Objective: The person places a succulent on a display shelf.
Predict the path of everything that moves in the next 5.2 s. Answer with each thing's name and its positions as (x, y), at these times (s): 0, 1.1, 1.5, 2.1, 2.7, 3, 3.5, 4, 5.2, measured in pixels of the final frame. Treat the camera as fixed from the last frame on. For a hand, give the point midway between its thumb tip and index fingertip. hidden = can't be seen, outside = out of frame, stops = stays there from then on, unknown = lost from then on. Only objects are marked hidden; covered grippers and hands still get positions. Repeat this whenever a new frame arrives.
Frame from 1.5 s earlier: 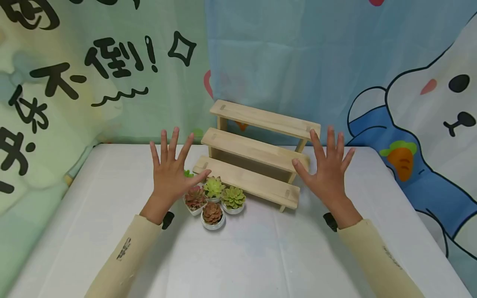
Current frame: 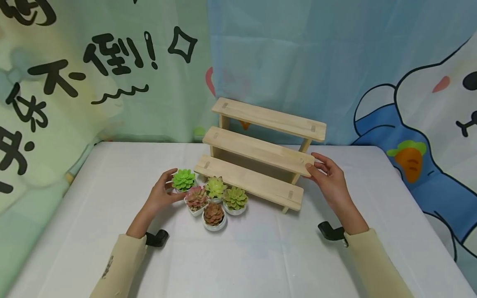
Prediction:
bright green succulent in round white pot: (184, 181) (180, 177) (181, 161) (199, 134) (218, 112) (227, 107) (237, 100) stops
left hand: (201, 180) (200, 178) (202, 162) (217, 140) (235, 121) (243, 116) (254, 109) (257, 108) (255, 105)

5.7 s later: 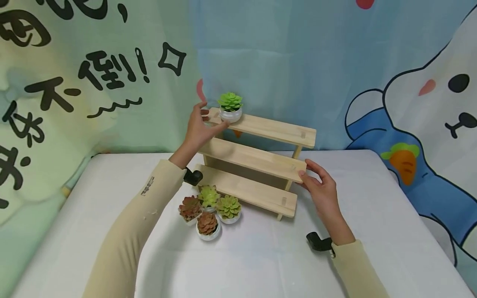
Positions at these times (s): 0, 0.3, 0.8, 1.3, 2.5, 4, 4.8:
pink succulent in square white pot: (190, 209) (190, 209) (190, 209) (190, 209) (190, 208) (180, 197) (208, 171)
left hand: (234, 114) (229, 117) (220, 137) (203, 156) (210, 203) (200, 197) (226, 174)

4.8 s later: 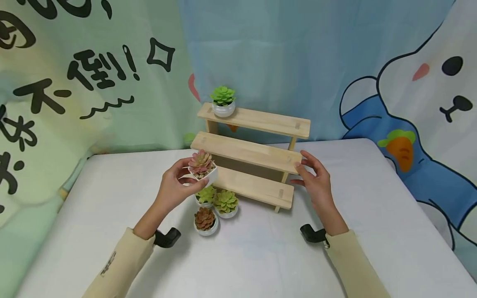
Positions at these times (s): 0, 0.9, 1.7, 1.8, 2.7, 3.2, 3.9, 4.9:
pink succulent in square white pot: (202, 167) (234, 139) (265, 118) (267, 117) (271, 109) (273, 110) (274, 110) (278, 109)
left hand: (221, 169) (251, 141) (281, 121) (283, 120) (289, 112) (292, 113) (292, 112) (254, 141)

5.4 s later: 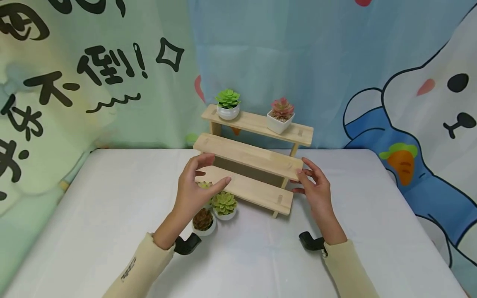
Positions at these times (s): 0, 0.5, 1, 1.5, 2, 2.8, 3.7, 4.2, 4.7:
brown succulent in round white pot: (203, 221) (203, 221) (203, 221) (203, 220) (200, 219) (202, 192) (209, 155) (209, 142) (213, 138)
left hand: (238, 167) (222, 195) (223, 214) (223, 216) (222, 216) (222, 190) (228, 156) (228, 145) (232, 141)

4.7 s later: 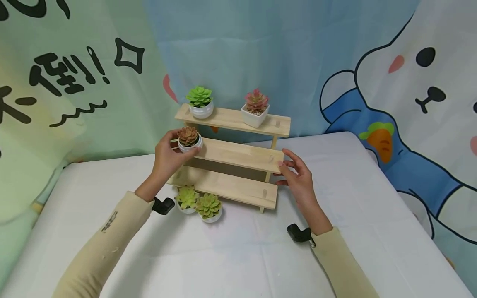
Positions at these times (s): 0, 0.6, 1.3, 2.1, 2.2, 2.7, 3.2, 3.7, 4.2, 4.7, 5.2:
pale yellow-green succulent in round white pot: (187, 199) (187, 199) (187, 199) (187, 199) (187, 199) (187, 199) (187, 199) (187, 198) (187, 198) (181, 199) (179, 193)
left hand: (210, 140) (212, 139) (212, 139) (193, 163) (192, 169) (197, 192) (204, 195) (208, 196) (207, 196) (202, 197) (199, 192)

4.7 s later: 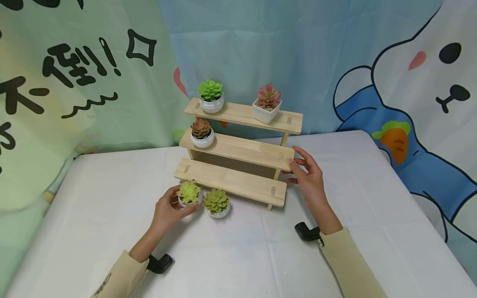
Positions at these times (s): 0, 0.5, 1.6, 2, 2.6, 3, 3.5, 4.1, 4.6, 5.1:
pale yellow-green succulent in round white pot: (189, 195) (187, 188) (206, 170) (219, 164) (233, 152) (239, 145) (251, 143) (256, 143) stops
left hand: (209, 193) (207, 188) (225, 171) (236, 165) (248, 154) (254, 147) (265, 145) stops

